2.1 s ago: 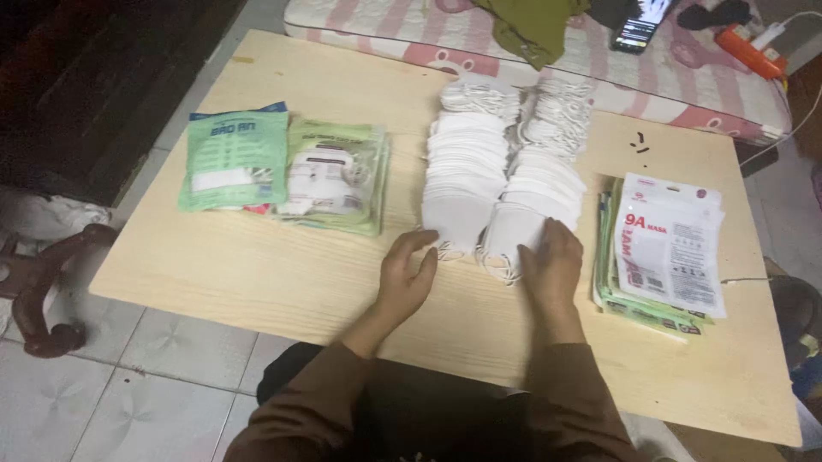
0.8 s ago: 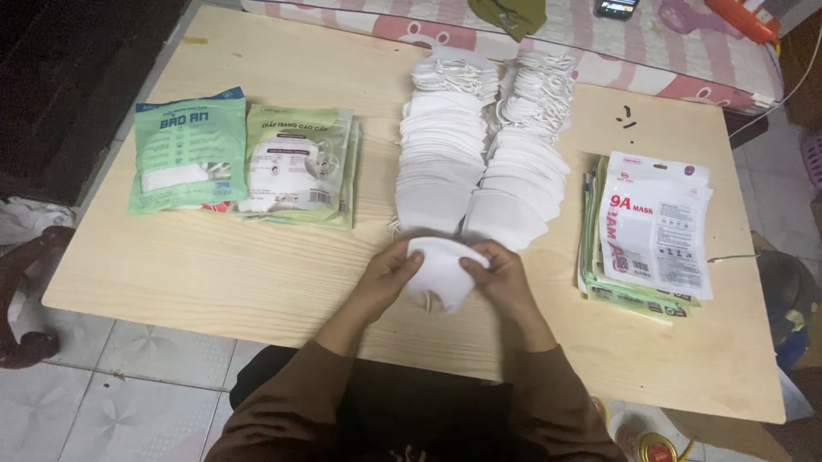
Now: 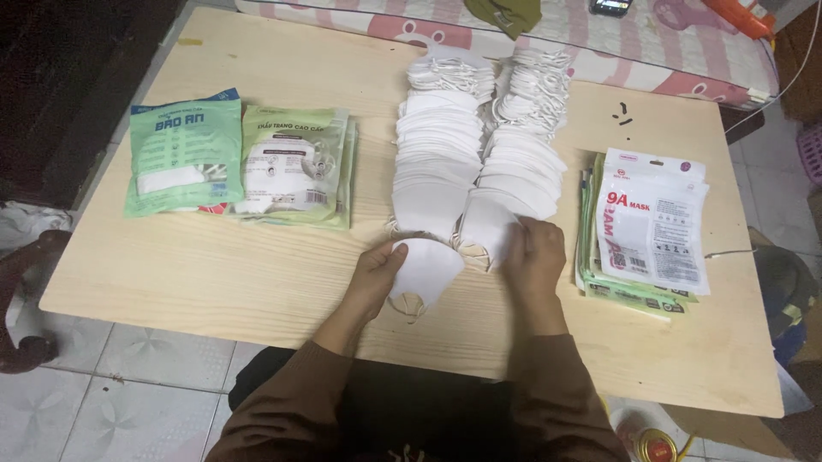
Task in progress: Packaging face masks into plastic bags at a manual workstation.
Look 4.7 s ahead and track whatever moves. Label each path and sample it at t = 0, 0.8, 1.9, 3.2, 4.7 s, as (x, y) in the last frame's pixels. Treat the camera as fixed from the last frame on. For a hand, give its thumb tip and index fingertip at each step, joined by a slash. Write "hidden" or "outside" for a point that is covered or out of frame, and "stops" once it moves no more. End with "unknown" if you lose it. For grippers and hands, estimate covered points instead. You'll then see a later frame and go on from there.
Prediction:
right hand: (517, 227)/(520, 220) (463, 258)/(465, 251) (511, 229)/(526, 213) (458, 262)/(463, 248) (506, 216)/(521, 200)

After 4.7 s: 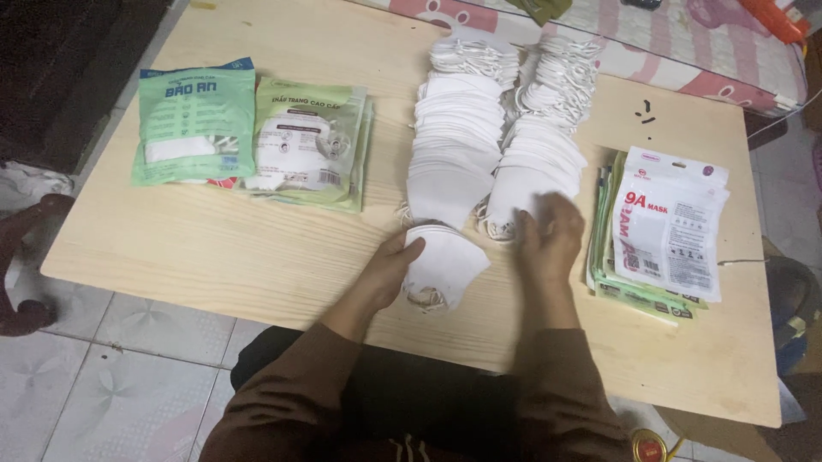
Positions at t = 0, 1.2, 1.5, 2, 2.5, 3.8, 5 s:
left hand: (426, 234)/(433, 227) (420, 235)/(423, 223) (415, 229)/(419, 220) (418, 233)/(424, 223) (414, 227)/(422, 220) (429, 243)/(430, 224) (437, 249)/(438, 233)
right hand: (525, 211)/(542, 195) (536, 237)/(546, 221) (490, 248)/(496, 234) (484, 245)/(486, 239) (478, 250)/(482, 246) (460, 196)/(464, 183) (462, 215)/(467, 203)

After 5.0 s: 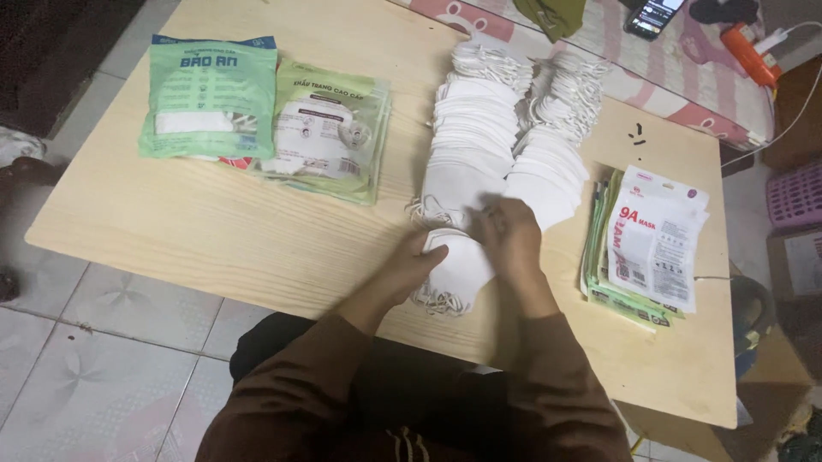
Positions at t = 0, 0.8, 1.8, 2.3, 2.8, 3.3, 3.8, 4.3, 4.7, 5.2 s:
left hand: (449, 245)/(449, 230) (449, 250)/(446, 228) (444, 229)/(443, 222) (453, 232)/(458, 225) (443, 239)/(441, 224) (453, 252)/(451, 228) (451, 251)/(450, 227) (443, 238)/(441, 225) (446, 245)/(436, 219) (441, 221)/(448, 220)
right hand: (477, 214)/(483, 203) (469, 201)/(480, 189) (508, 267)/(506, 252) (477, 259)/(473, 245) (538, 245)/(531, 241) (482, 251)/(483, 241) (476, 201)/(490, 181) (513, 245)/(523, 226) (491, 254)/(501, 232) (458, 273)/(468, 252)

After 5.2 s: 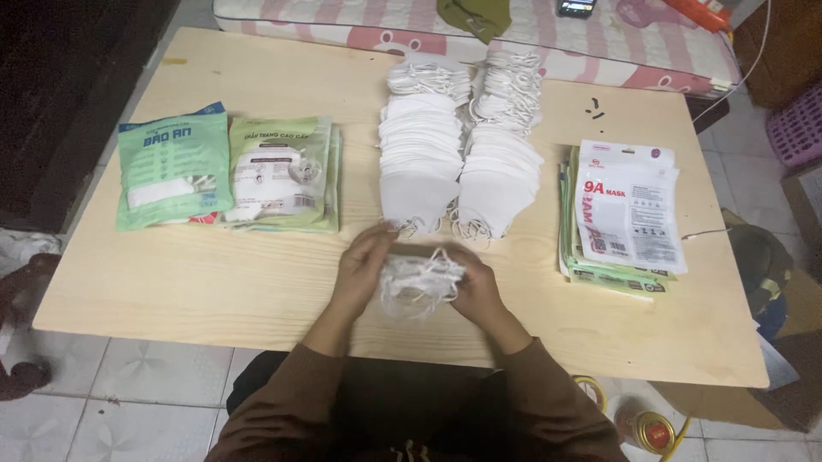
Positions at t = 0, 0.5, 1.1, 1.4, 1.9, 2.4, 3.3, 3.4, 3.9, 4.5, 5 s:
bunch of white face masks: (419, 278) (426, 261) (422, 271) (425, 276) (430, 271) (424, 279) (409, 278) (407, 284) (405, 287) stops
left hand: (388, 234)/(399, 231) (384, 250)/(405, 235) (377, 245)/(400, 237) (391, 247)/(415, 243) (398, 225)/(422, 239) (411, 267)/(413, 248) (382, 242)/(398, 240) (383, 243)/(398, 247) (383, 236)/(407, 240) stops
right hand: (423, 280)/(427, 258) (421, 280)/(431, 256) (417, 282)/(430, 245) (418, 291)/(435, 240) (441, 265)/(436, 249) (456, 255)/(465, 219) (405, 304)/(410, 280) (410, 309)/(410, 282) (426, 290)/(431, 250) (421, 299)/(419, 283) (429, 291)/(421, 275)

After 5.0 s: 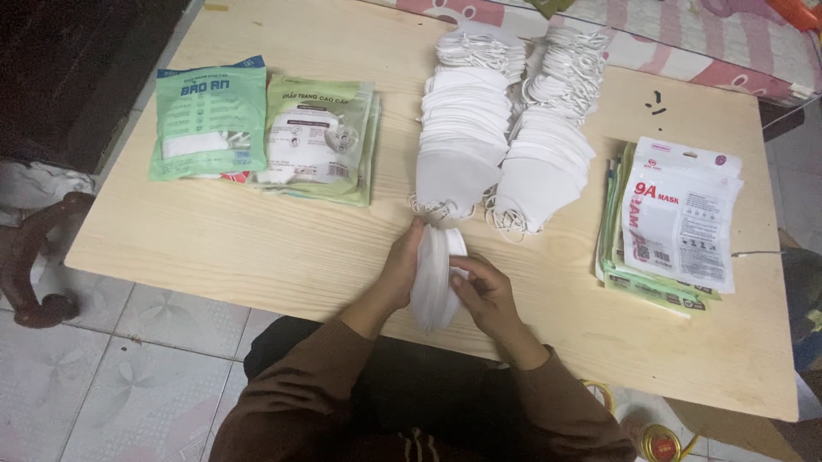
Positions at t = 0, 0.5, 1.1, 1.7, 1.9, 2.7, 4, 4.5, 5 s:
bunch of white face masks: (437, 275) (437, 274) (438, 276) (439, 277) (439, 276) (439, 277) (442, 280) (443, 281) (469, 233)
left hand: (418, 217)/(434, 221) (419, 216)/(434, 222) (419, 216)/(436, 222) (423, 216)/(436, 223) (419, 218)/(437, 225) (422, 217)/(437, 226) (427, 216)/(441, 228) (428, 222)/(442, 230) (426, 220)/(419, 210)
right hand: (457, 278)/(451, 261) (456, 282)/(457, 248) (445, 285)/(449, 253) (452, 280)/(452, 253) (461, 275)/(459, 249) (460, 273)/(451, 252) (461, 270)/(462, 242) (454, 276)/(457, 252) (489, 254)/(502, 228)

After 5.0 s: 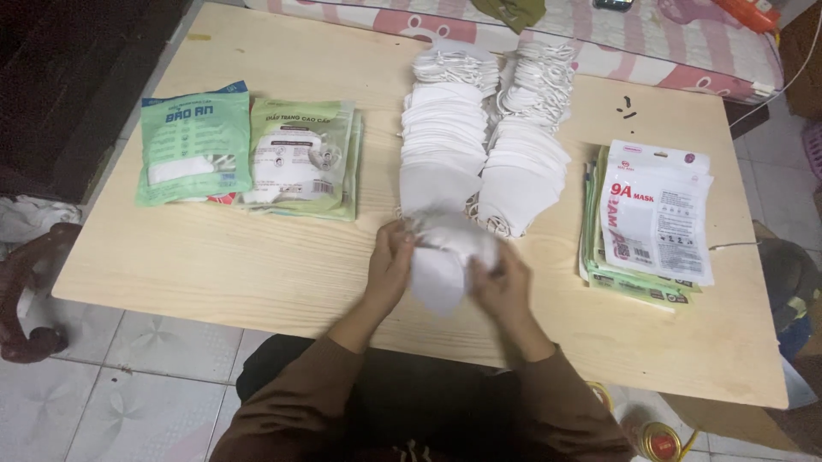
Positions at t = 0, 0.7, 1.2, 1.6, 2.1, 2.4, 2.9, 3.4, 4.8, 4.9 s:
bunch of white face masks: (452, 241) (409, 226) (361, 201) (407, 227) (441, 262) (432, 241) (416, 229) (409, 227) (546, 260) (544, 259)
single white face mask: (437, 282) (444, 272) (444, 272) (510, 216) (526, 203) stops
white mask bag with red 9A print: (658, 212) (658, 212) (658, 212) (658, 212) (658, 212) (658, 212) (659, 211) (639, 239) (420, 280) (420, 278)
left hand: (408, 231)/(403, 222) (422, 254)/(399, 229) (367, 212)/(358, 194) (407, 247)/(381, 223) (437, 276)/(444, 254) (429, 257)/(424, 232) (424, 245)/(419, 225) (422, 246)/(411, 218) (509, 312)/(477, 251) (497, 302)/(482, 247)
right hand: (473, 260)/(484, 234) (456, 260)/(475, 232) (462, 275)/(468, 244) (521, 216)/(504, 205) (487, 279)/(471, 244) (580, 265)/(591, 234) (640, 267)/(626, 243) (611, 254)/(608, 228) (537, 269)/(549, 247) (537, 267)/(549, 248)

